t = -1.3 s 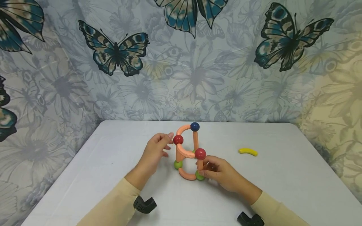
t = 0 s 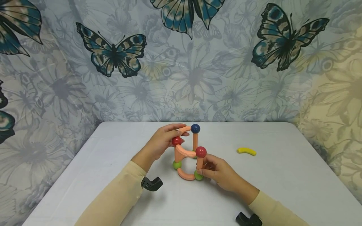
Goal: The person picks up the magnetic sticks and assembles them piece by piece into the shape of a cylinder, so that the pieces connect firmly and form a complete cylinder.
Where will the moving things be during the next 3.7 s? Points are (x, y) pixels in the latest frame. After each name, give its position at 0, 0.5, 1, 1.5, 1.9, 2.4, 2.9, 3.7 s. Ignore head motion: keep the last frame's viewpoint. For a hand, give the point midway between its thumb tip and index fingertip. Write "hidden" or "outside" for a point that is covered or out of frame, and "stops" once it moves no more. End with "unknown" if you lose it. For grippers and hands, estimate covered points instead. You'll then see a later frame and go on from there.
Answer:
yellow curved magnetic stick: (247, 151) (247, 151) (247, 151) (245, 150) (247, 145) (239, 145) (230, 143) (209, 137)
left hand: (189, 129) (180, 144) (182, 164) stops
right hand: (202, 170) (208, 165) (243, 139) (250, 148) (253, 145) (243, 146) (233, 143) (214, 133)

